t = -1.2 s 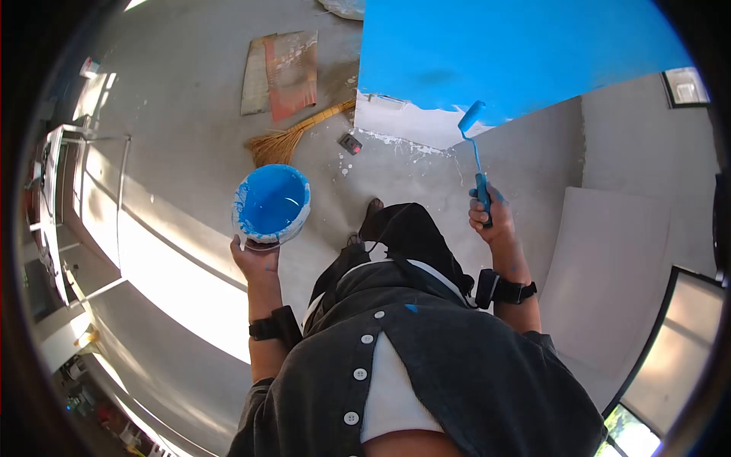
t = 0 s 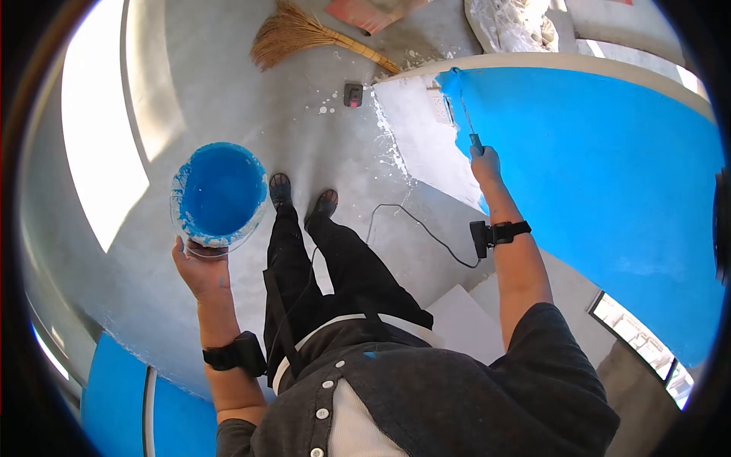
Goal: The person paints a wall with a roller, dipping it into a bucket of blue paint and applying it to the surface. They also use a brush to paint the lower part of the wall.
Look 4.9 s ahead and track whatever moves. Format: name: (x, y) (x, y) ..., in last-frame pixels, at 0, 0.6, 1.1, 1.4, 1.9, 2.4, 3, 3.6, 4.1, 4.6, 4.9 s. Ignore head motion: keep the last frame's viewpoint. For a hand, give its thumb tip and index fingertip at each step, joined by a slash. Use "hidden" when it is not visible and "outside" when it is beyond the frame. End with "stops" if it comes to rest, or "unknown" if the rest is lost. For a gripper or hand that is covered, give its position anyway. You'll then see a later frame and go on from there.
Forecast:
blue paint roller: (467, 117) (462, 96) (476, 117) (475, 149) (466, 80) (461, 85) (455, 90) (459, 141) (433, 261) (355, 306) (367, 320)
left hand: (176, 237)/(193, 219) (176, 236)/(193, 219) (177, 233)/(195, 217) (178, 232)/(198, 215) (175, 236)/(199, 220) (176, 237)/(199, 220) (182, 237)/(201, 225) (175, 233)/(204, 216) (182, 225)/(210, 213) (168, 216)/(197, 205) (164, 221)/(196, 206)
right hand: (469, 146)/(476, 153) (473, 123)/(483, 129) (486, 149)/(493, 154) (490, 184)/(497, 189) (484, 109)/(490, 122) (482, 115)/(500, 130) (475, 117)/(493, 128) (490, 214)/(507, 222) (430, 335)/(440, 331) (370, 362)/(371, 353) (379, 379)/(379, 368)

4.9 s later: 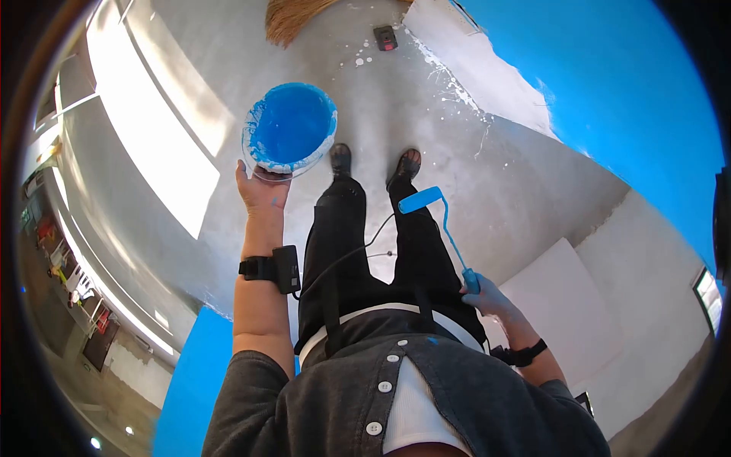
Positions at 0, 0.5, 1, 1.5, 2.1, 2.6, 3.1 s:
small bucket of blue paint: (289, 129) (265, 117) (236, 105) (242, 108) (358, 68) (387, 69) (377, 56)
blue paint roller: (449, 235) (376, 225) (294, 212) (313, 214) (434, 126) (434, 101) (411, 89)
left hand: (239, 161)/(269, 147) (223, 144)/(245, 130) (199, 131)/(218, 119) (205, 131)/(226, 118) (322, 68)/(337, 60) (361, 53)/(373, 56) (360, 32)/(370, 41)
right hand: (463, 299)/(464, 288) (381, 280)/(382, 272) (309, 260)/(311, 249) (325, 277)/(326, 267) (437, 168)/(444, 170) (427, 120)/(424, 125) (416, 122)/(421, 123)

